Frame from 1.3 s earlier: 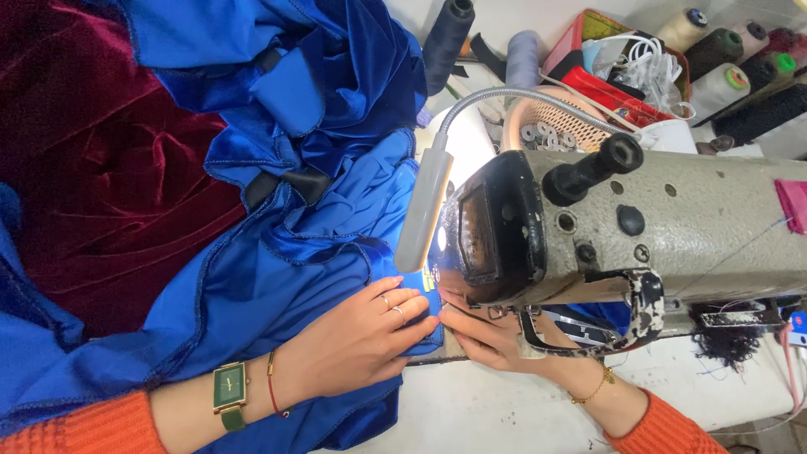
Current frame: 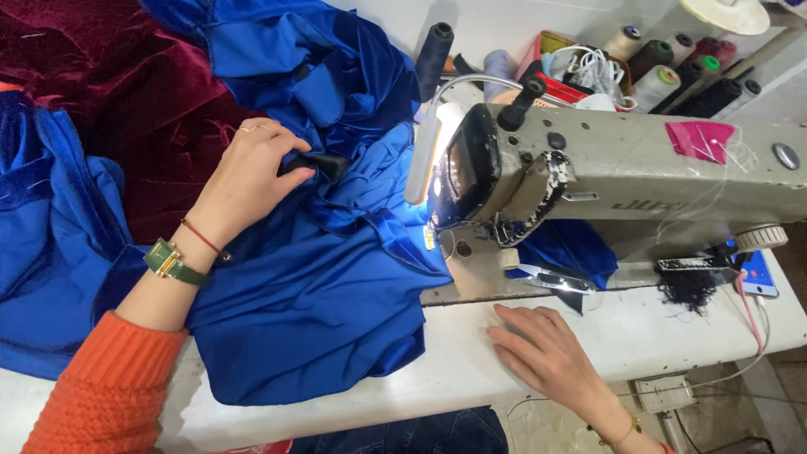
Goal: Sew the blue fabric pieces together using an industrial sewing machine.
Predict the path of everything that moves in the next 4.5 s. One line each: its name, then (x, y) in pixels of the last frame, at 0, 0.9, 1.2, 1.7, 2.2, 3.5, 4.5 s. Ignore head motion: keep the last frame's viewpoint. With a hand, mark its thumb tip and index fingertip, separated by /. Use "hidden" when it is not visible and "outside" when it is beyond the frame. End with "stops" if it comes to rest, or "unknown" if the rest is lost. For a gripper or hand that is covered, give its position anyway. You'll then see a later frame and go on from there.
blue velvet fabric garment: (328, 277) (326, 243) (320, 237) (313, 230) (340, 261) (316, 262) (320, 267)
cream ridged stitch-length dial: (760, 237) (760, 237) (770, 211) (778, 216) (757, 198) stops
left hand: (311, 174)/(308, 150) (301, 171)/(295, 152) (294, 157)/(281, 146) (263, 140)/(255, 131) (336, 214)/(333, 203) (319, 198)/(332, 193) (318, 202)/(326, 192)
right hand: (498, 348)/(489, 332) (714, 238)/(771, 239) (746, 211)/(770, 211) (752, 216)/(789, 213) (419, 299)/(427, 266) (347, 202)/(346, 195) (344, 204)/(348, 199)

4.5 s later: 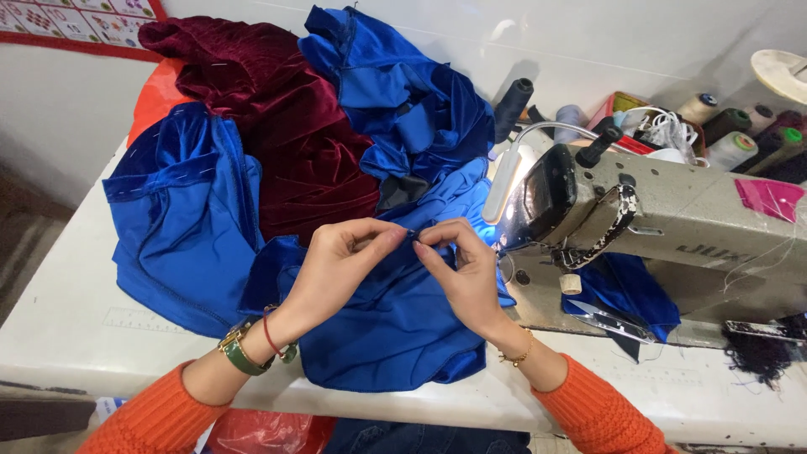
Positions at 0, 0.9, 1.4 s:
blue velvet fabric garment: (388, 296) (320, 249) (318, 253)
left hand: (397, 239)/(404, 231) (69, 83)/(70, 76) (88, 93)/(87, 94)
right hand: (417, 244)/(422, 240) (384, 264)/(389, 243) (412, 234)/(414, 230)

